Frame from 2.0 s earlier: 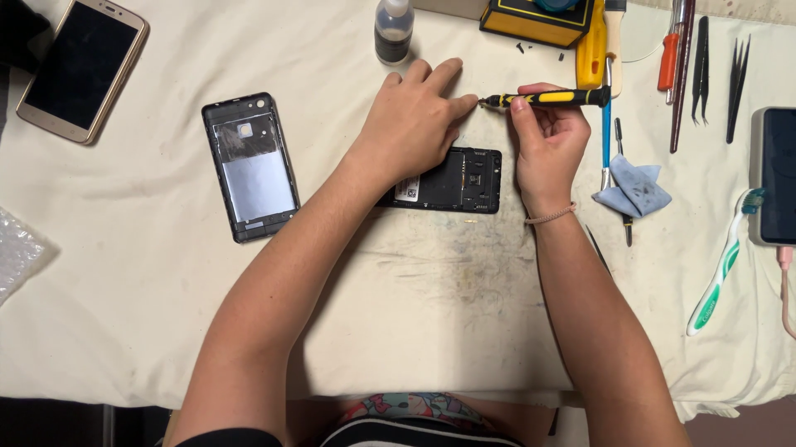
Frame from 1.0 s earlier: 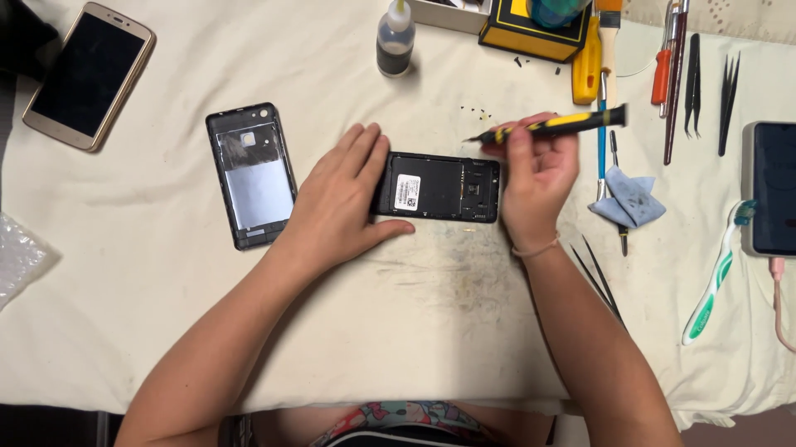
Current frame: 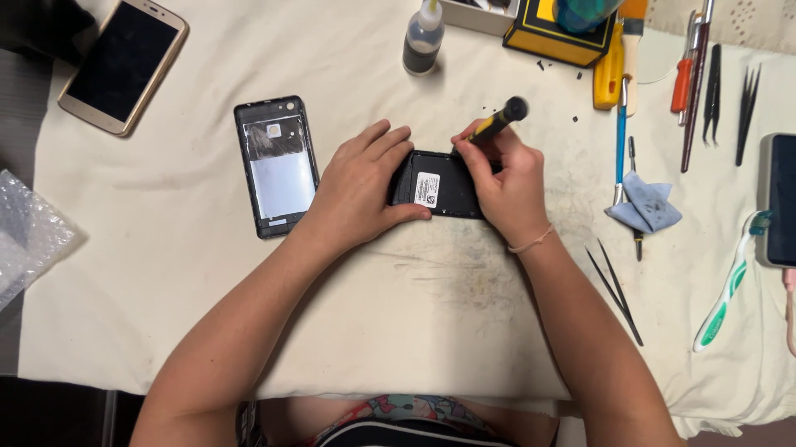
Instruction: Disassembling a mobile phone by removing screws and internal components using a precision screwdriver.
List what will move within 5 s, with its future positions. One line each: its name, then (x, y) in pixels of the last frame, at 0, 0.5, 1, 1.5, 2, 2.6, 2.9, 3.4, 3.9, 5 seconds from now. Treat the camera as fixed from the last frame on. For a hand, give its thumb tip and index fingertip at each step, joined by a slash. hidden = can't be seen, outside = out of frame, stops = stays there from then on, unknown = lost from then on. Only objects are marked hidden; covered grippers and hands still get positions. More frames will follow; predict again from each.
black and yellow precision screwdriver: (493, 125) (488, 123) (483, 121) (478, 118) hidden hidden hidden hidden hidden hidden
left hand: (430, 219)/(410, 146) (486, 117)/(499, 102) (495, 114)/(506, 109) (489, 108)/(497, 101) (491, 119)/(496, 114) (489, 116)/(495, 119) (494, 122)/(499, 125) (484, 111)/(485, 112) (491, 117)/(501, 114) (486, 109)/(489, 106)
right hand: (462, 141)/(466, 135) (465, 140)/(462, 143) (466, 136)/(474, 139) (472, 130)/(458, 123) (485, 136)/(481, 118) (485, 127)/(471, 101) (478, 138)/(455, 120) (458, 137)/(454, 129) (469, 136)/(474, 97) (483, 125)/(460, 128)

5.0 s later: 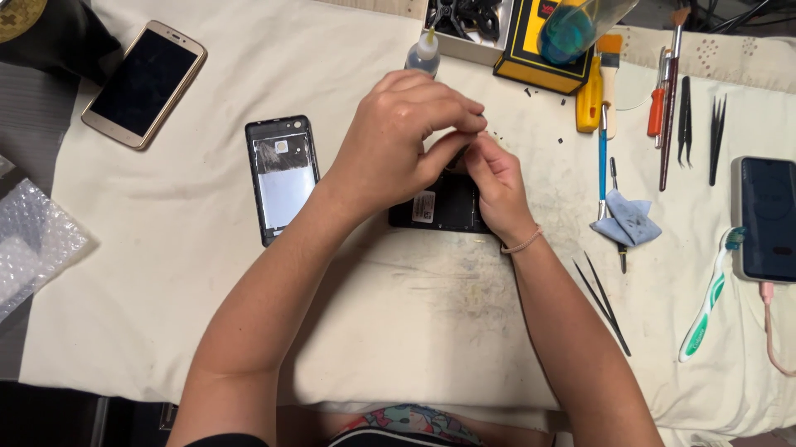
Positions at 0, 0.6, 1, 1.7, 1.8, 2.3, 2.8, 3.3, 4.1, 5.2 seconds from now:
black and yellow precision screwdriver: hidden hidden (467, 148) (487, 132) (489, 130) (548, 129) (549, 133) (560, 133) (576, 143) (506, 152)
black phone body with white label: (445, 205) (445, 205) (445, 205) (445, 205) (445, 205) (445, 205) (445, 205) (445, 205) (458, 210) (470, 215)
left hand: (472, 132)/(475, 129) (473, 132)/(480, 135) (473, 130)/(476, 131) (474, 130)/(485, 128) (479, 125)/(501, 96) (455, 159)/(462, 141) (479, 169)/(481, 143) (478, 168)/(481, 131) (408, 234)/(418, 165) (431, 244)/(426, 180)
right hand: (471, 147)/(450, 149) (445, 160)/(452, 137) (457, 158)/(465, 141) (464, 154)/(462, 140) (472, 151)/(476, 140) (534, 129)/(557, 123) (530, 133)/(551, 127) (547, 132)/(567, 129) (560, 133)/(584, 139) (488, 156)/(512, 140)

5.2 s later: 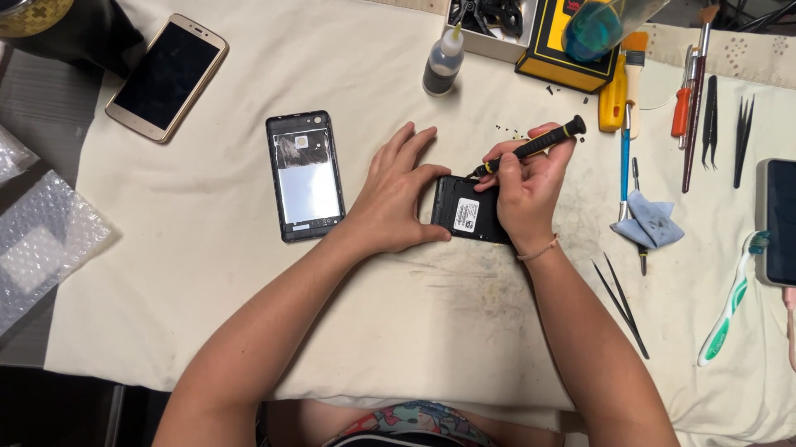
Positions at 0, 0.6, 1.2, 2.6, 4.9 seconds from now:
black and yellow precision screwdriver: (527, 149) (510, 152) hidden hidden hidden
left hand: (449, 240)/(445, 175) (450, 249)/(450, 171) (512, 150)/(507, 147) (518, 159)/(509, 161) (512, 134)/(507, 154)
right hand: (509, 153)/(534, 137) (485, 166)/(505, 147) (469, 170)/(489, 162) (504, 149)/(491, 162) (486, 165)/(482, 141)

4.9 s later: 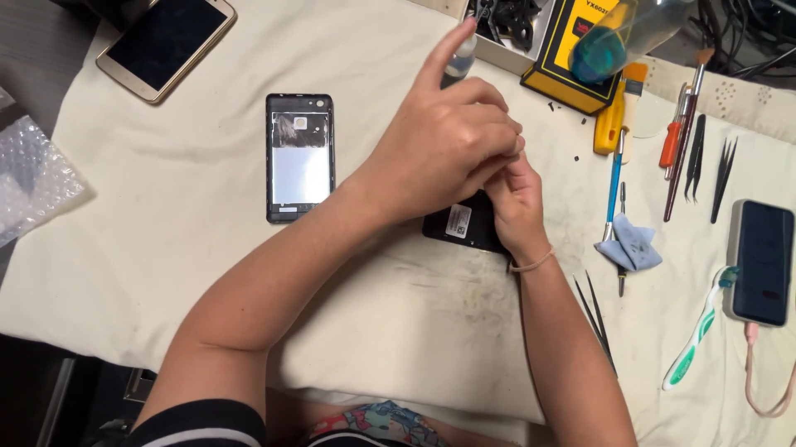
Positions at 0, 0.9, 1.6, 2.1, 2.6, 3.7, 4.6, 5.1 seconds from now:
left hand: (519, 132)/(511, 151) (517, 144)/(505, 148) (517, 145)/(503, 150) (513, 145)/(504, 149) (513, 139)/(504, 146) (495, 121)/(514, 88) (469, 89)/(472, 66) (514, 137)/(547, 94)
right hand: (485, 165)/(484, 142) (469, 178)/(480, 159) (488, 168)/(488, 153) (482, 171)/(495, 149) (484, 170)/(487, 148) (484, 164)/(491, 151) (490, 158)/(497, 150) (483, 163)/(488, 155)

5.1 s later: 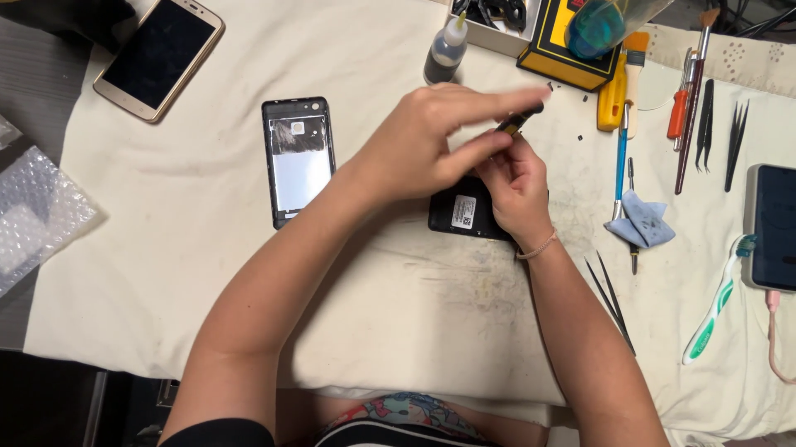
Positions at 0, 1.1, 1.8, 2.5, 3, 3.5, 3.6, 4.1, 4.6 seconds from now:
black and yellow precision screwdriver: (510, 127) (471, 168) (497, 150) (522, 132) (590, 117) (561, 137) (561, 137) (560, 137) (582, 136)
left hand: (504, 132)/(533, 86) (499, 149)/(507, 142) (503, 157)/(513, 151) (477, 111)/(487, 79) (461, 169)/(468, 154) (469, 164)/(477, 138) (472, 161)/(478, 139) (474, 155)/(485, 142) (470, 159)/(486, 141)
right hand: (478, 156)/(483, 148) (473, 159)/(465, 147) (477, 168)/(480, 122) (509, 142)/(518, 136) (576, 117)/(589, 118) (555, 132)/(563, 132) (553, 131)/(562, 131) (547, 133)/(557, 131) (578, 128)/(583, 130)

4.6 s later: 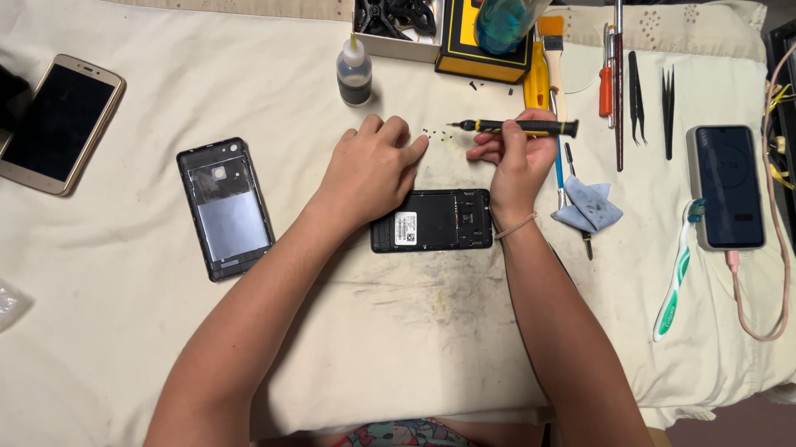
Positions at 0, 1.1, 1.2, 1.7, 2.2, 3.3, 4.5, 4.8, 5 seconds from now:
black and yellow precision screwdriver: (514, 127) (535, 163) (532, 167) (512, 159) (503, 164) (520, 194) (485, 197) hidden hidden
black phone body with white label: (430, 220) (435, 212) (429, 209) (379, 238) (386, 234) (396, 196) (391, 201) (362, 200) (362, 200)
left hand: (409, 168)/(422, 147) (380, 235)/(387, 169) (373, 218)/(370, 146) (376, 177)/(377, 163) (407, 259)/(376, 178) (383, 232)/(385, 167) (410, 230)/(418, 163) (483, 203)/(506, 198) (487, 189)/(486, 191)
right hand: (508, 120)/(514, 121) (510, 136)/(517, 121) (497, 141)/(495, 131) (471, 154)/(467, 154) (461, 159)/(461, 156) (473, 206)/(474, 207) (453, 215)/(457, 208) (465, 215)/(474, 215) (452, 210)/(469, 197)

